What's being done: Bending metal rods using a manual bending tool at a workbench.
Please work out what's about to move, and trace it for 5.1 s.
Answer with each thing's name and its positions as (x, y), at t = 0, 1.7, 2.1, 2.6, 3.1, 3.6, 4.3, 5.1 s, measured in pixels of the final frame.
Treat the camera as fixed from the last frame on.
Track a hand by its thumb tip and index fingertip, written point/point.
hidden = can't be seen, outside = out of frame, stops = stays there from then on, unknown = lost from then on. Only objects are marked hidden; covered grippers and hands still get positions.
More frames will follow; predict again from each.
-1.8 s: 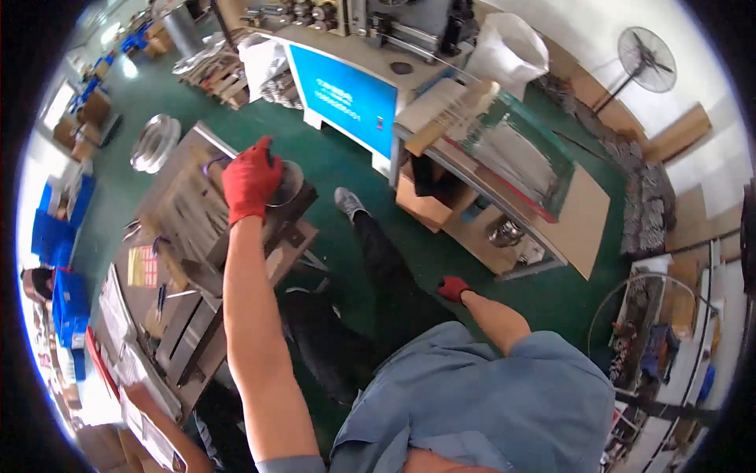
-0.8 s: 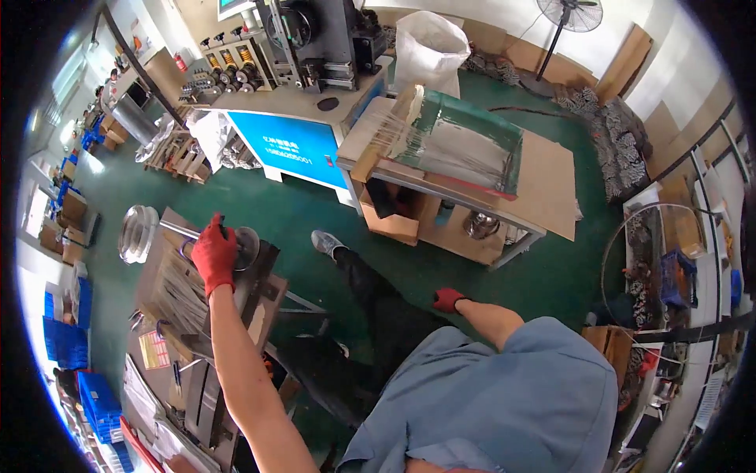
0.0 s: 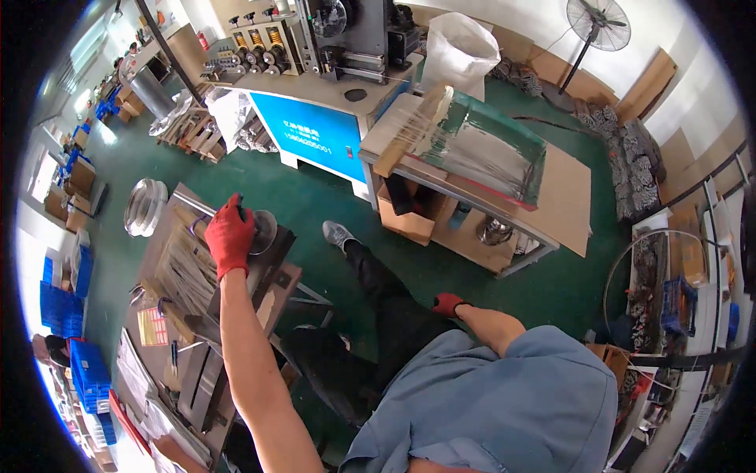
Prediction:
bundle of thin metal rods: hidden hidden hidden hidden hidden hidden (468, 159) (447, 172)
left hand: (245, 211)/(235, 196) (246, 210)/(236, 196) (247, 209)/(237, 196) (246, 209)/(235, 196) (239, 213)/(227, 194) (392, 209)/(387, 200) (422, 173)/(424, 178) (423, 165)/(426, 167)
right hand: (430, 310)/(436, 306) (435, 310)/(439, 308) (435, 311)/(440, 307) (439, 307)/(444, 304) (507, 253)/(506, 253) (548, 145)/(543, 150) (517, 107)/(514, 115) (430, 169)/(441, 164)

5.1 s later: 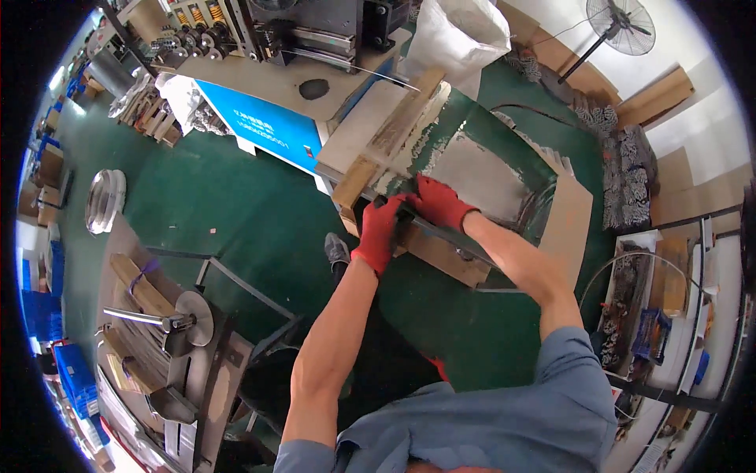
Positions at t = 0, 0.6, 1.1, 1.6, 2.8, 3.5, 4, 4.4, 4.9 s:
bundle of thin metal rods: (428, 201) (414, 212) (509, 128) (550, 133) (549, 135) (638, 167) (124, 366) (98, 398) (82, 391)
left hand: (397, 194)/(401, 193) (391, 193)/(386, 180) (350, 250)/(343, 227) (298, 306)/(290, 292) (293, 316)/(284, 302) (316, 344)/(235, 305) (200, 388)/(179, 373) (160, 380)/(152, 364) (164, 362)/(152, 348)
right hand: (406, 191)/(420, 181) (414, 223)/(414, 194) (494, 118)/(492, 108) (536, 110)/(537, 106) (537, 111)/(526, 122) (601, 57)/(542, 82) (135, 422)/(123, 395) unknown

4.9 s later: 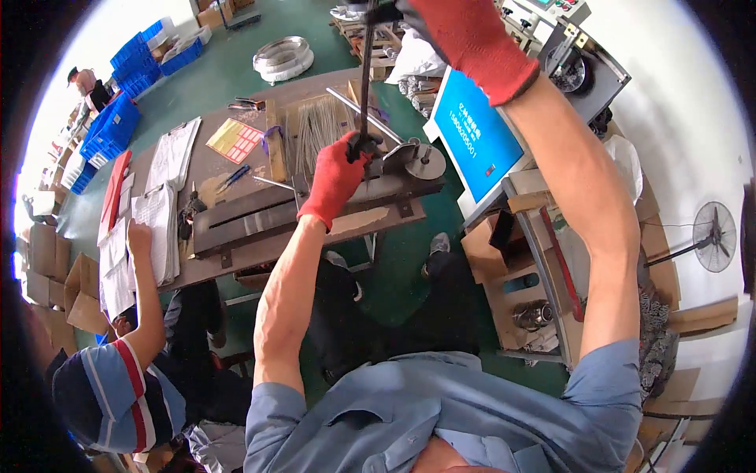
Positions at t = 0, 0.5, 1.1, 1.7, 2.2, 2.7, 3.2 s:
bundle of thin metal rods: (366, 65) (365, 77) (367, 62) (379, 42) (377, 55) (375, 62) (382, 66)
left hand: (368, 156)/(366, 142) (366, 170)/(367, 158) (364, 177)/(361, 162) (365, 176)/(366, 162) (369, 178)/(364, 161) (368, 176)/(368, 161) (372, 174)/(371, 158)

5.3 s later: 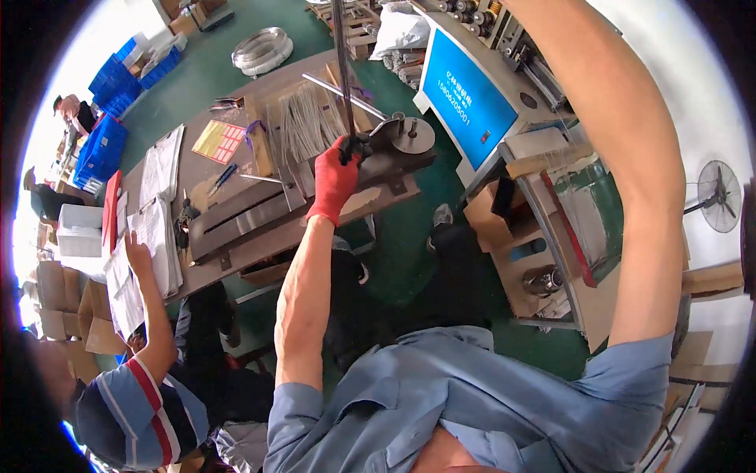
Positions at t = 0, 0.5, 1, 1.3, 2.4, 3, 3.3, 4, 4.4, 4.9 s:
bundle of thin metal rods: (343, 59) (332, 62) (354, 60) (355, 77) (399, 133) (396, 137) (396, 135) (402, 134) (405, 133) (408, 131)
left hand: (359, 152)/(357, 139) (352, 156)/(347, 144) (361, 128)/(360, 112) (338, 123)/(339, 106) (342, 163)/(338, 164) (349, 163)/(353, 152) (350, 163)/(355, 148) (364, 155)/(363, 144) (371, 157)/(365, 144) (364, 160)/(360, 144)

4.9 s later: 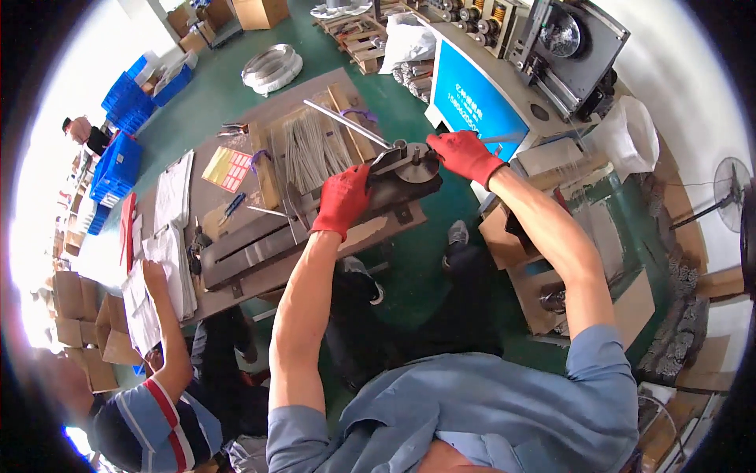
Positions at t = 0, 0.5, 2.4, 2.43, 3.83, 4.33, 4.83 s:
bundle of thin metal rods: (413, 157) (415, 156) (421, 159) (425, 159) (397, 175) (396, 172) (418, 185)
steel lever handle of the bending tool: (346, 122) (346, 122) (478, 179) (482, 186) (340, 229) (352, 237) (456, 257)
left hand: (369, 188)/(365, 172) (368, 188)/(364, 174) (371, 183)/(367, 170) (370, 184)/(365, 171) (355, 192)/(361, 186) (356, 197)/(359, 186) (402, 222)/(397, 198)
right hand: (441, 151)/(436, 144) (440, 151)/(431, 143) (469, 186)/(469, 169) (467, 187)/(465, 178) (369, 200)/(367, 205) (376, 203)/(372, 210) (433, 155)/(429, 150)

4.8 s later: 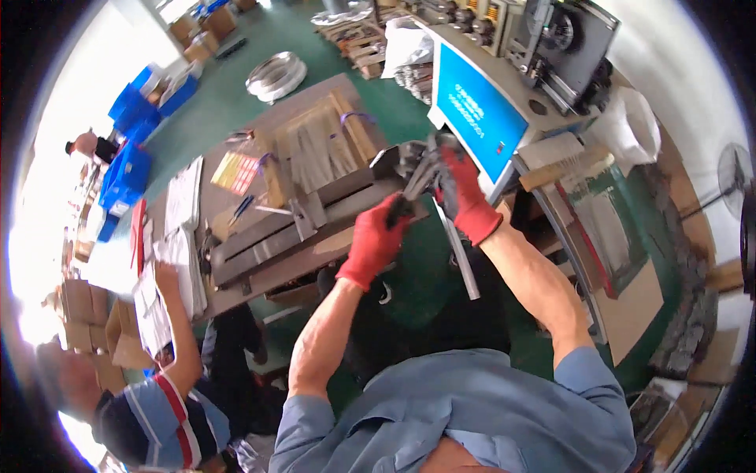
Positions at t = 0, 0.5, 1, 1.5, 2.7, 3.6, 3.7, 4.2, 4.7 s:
bundle of thin metal rods: (418, 180) (425, 202) (295, 146) (317, 147) (318, 150) hidden hidden hidden hidden
steel lever handle of the bending tool: (457, 248) (437, 255) (433, 248) (483, 198) (468, 149) (456, 123) (456, 123) (470, 106) (460, 88)
left hand: (405, 216)/(399, 194) (420, 228)/(414, 198) (260, 158)/(275, 133) (320, 137)/(337, 135) (343, 182)/(347, 154) (386, 113)/(377, 83) (400, 134)/(394, 104) (430, 157)/(433, 128) (429, 148)/(440, 124)
right hand: (430, 150)/(427, 146) (445, 125)/(425, 134) (408, 239)/(397, 200) (469, 217)/(455, 179) (480, 208)/(460, 173) (530, 279)/(534, 273) (517, 314)/(520, 308) (505, 331)/(505, 329) (489, 323)/(491, 319)

